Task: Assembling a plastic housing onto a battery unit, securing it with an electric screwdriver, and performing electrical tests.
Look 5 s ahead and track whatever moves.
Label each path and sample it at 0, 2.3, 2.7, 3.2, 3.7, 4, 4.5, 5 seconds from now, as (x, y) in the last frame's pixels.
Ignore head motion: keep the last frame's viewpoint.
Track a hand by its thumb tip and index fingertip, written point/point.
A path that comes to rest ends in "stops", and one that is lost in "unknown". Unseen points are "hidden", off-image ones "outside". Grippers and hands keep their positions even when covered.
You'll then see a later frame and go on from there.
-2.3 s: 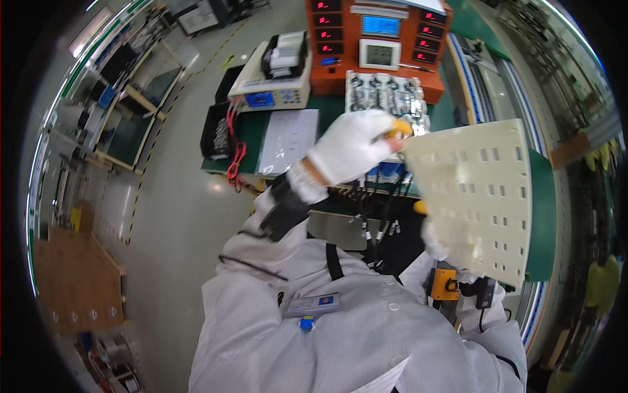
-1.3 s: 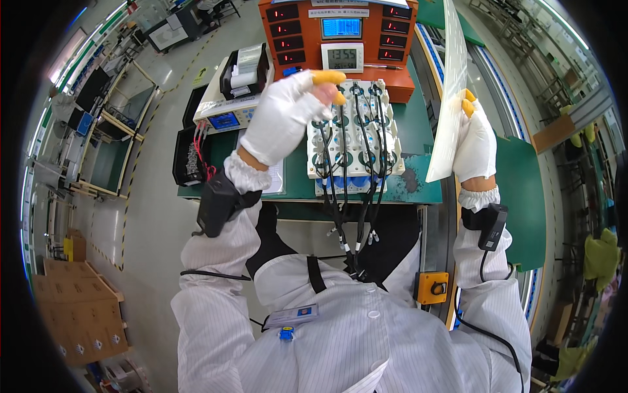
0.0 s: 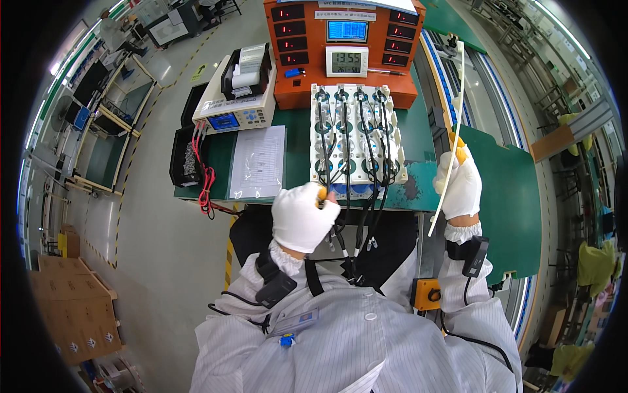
white slotted plastic cover plate: (454, 138) (356, 128) (355, 131) (354, 130) (352, 131) (353, 131) (346, 130) (358, 137)
left hand: (336, 198)/(321, 200) (327, 131)/(303, 112) (327, 113)/(310, 107) (320, 107)/(315, 100) (319, 112)/(319, 103) (323, 112)/(320, 104) (299, 106)/(301, 103) (351, 155)/(345, 138)
right hand: (463, 147)/(450, 135) (388, 116)/(401, 111) (364, 96)/(379, 80) (364, 91)/(378, 82) (363, 91)/(374, 80) (365, 96)/(375, 82) (376, 141)/(387, 121) (387, 143)/(397, 121)

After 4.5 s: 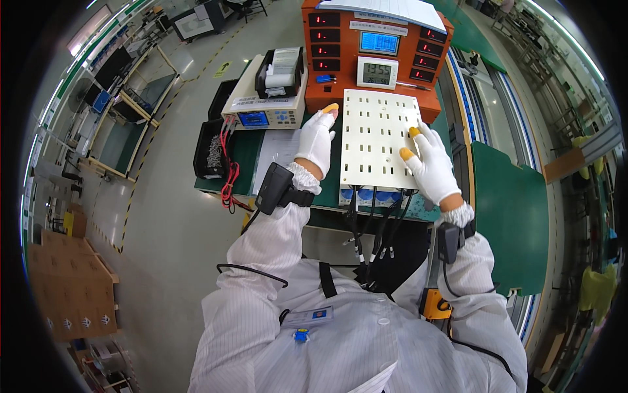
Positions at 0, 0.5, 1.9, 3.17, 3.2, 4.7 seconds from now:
left hand: (333, 111)/(334, 108) (380, 163)/(376, 146) (490, 234)/(476, 254) (453, 275)/(450, 243) (451, 277)/(448, 244) (371, 167)/(366, 145)
right hand: (404, 152)/(414, 133) (415, 155)/(425, 135) (492, 149)/(503, 140) (405, 158)/(409, 146) (400, 160)/(403, 147) (479, 166)/(477, 152)

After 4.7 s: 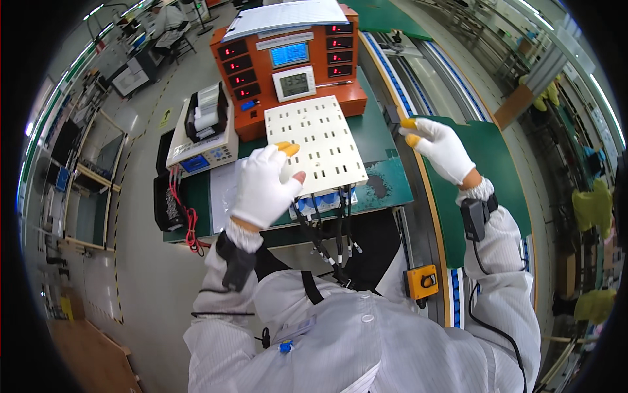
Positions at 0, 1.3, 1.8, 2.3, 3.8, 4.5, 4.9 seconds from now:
teal electric screwdriver: hidden hidden (595, 170) (541, 120) (400, 102) (476, 162) (473, 155)
left hand: (301, 176)/(291, 157) (292, 170)/(289, 162) (293, 166)/(292, 156) (184, 163)/(178, 157) (146, 152)/(146, 151) (346, 205)/(342, 197) (351, 205)/(349, 195)

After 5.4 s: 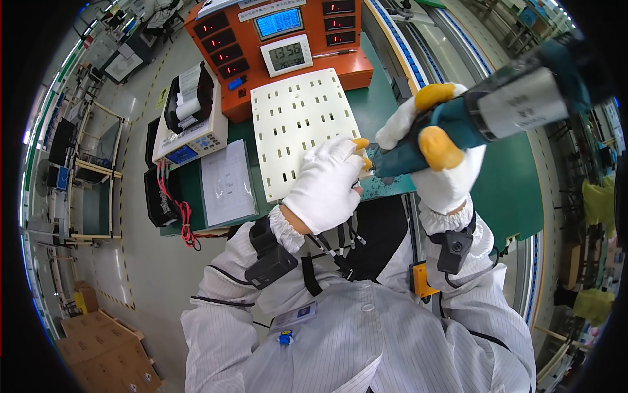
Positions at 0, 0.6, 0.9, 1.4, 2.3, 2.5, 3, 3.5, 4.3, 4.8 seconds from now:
teal electric screwdriver: (476, 116) (380, 85) (376, 79) (434, 95) (464, 141) (467, 146) (464, 156) (481, 166) (377, 251) (335, 253)
left hand: (358, 185)/(358, 161) (361, 173)/(366, 150) (358, 169)/(359, 149) (296, 170)/(287, 148) (173, 189)/(174, 184) (169, 186)/(168, 184) (164, 191)/(165, 182) (168, 185)/(163, 185) (306, 229)/(285, 222) (308, 238)/(287, 225)
right hand: (423, 138)/(423, 94) (346, 130)/(359, 77) (342, 127)/(355, 76) (407, 108)/(398, 78) (451, 163)/(432, 94) (452, 163)/(441, 103) (447, 181)/(425, 103) (456, 196)/(444, 116) (434, 298)/(348, 149) (352, 283)/(286, 169)

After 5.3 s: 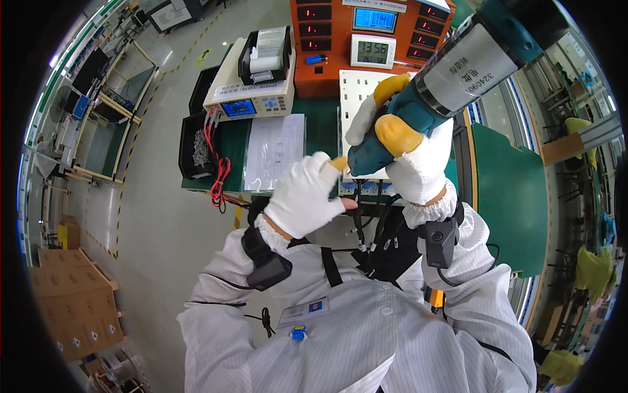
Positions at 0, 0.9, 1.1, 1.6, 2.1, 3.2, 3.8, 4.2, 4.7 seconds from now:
teal electric screwdriver: (427, 103) (407, 103) (401, 102) (417, 98) (431, 133) (532, 92) (488, 53) (459, 35) (471, 47)
small metal screw: hidden hidden hidden hidden (305, 173) (430, 103) (432, 90) (432, 82) hidden
left hand: (349, 203)/(340, 167) (205, 145)/(208, 143) (202, 144)/(204, 142) (215, 140)/(215, 133) (312, 181)/(312, 172) (414, 116)/(414, 111) (405, 109)/(410, 89) (342, 86)/(350, 60) (198, 148)/(201, 143)
right hand: (376, 121)/(376, 91) (355, 130)/(360, 97) (353, 131)/(357, 100) (432, 109)/(383, 44) (491, 207)/(419, 101) (553, 109)/(520, 78) (468, 49)/(463, 37) (437, 37)/(439, 29) (459, 43)/(457, 37)

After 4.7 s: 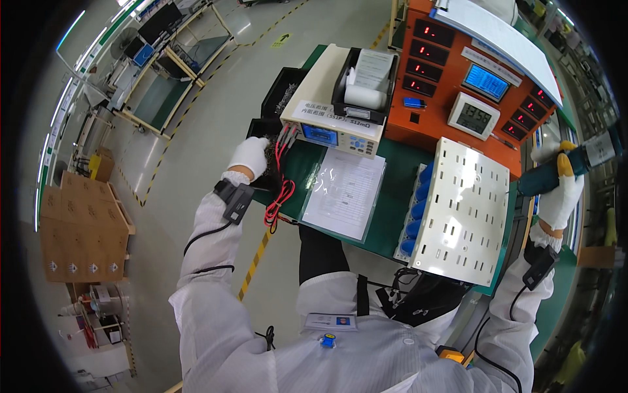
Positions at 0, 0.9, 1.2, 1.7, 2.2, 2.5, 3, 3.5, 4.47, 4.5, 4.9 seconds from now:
teal electric screwdriver: (569, 164) (574, 250) (580, 263) (563, 163) (514, 106) (510, 109) (513, 119) (508, 111) (582, 202) (580, 208) (593, 250)
small metal screw: hidden (429, 201) (458, 211) (445, 173) hidden hidden hidden hidden (438, 161) stops
left hand: (261, 152)/(265, 147) (417, 201)/(419, 192) (448, 214)/(451, 204) (432, 173)/(442, 160) (367, 142)/(389, 120) (268, 80)/(273, 74) (296, 107)/(290, 106) (284, 95)/(283, 93) (422, 126)/(433, 121) (430, 133)/(441, 129) (442, 140)/(437, 138)
right hand: (562, 157)/(560, 144) (590, 306)/(614, 200) unknown

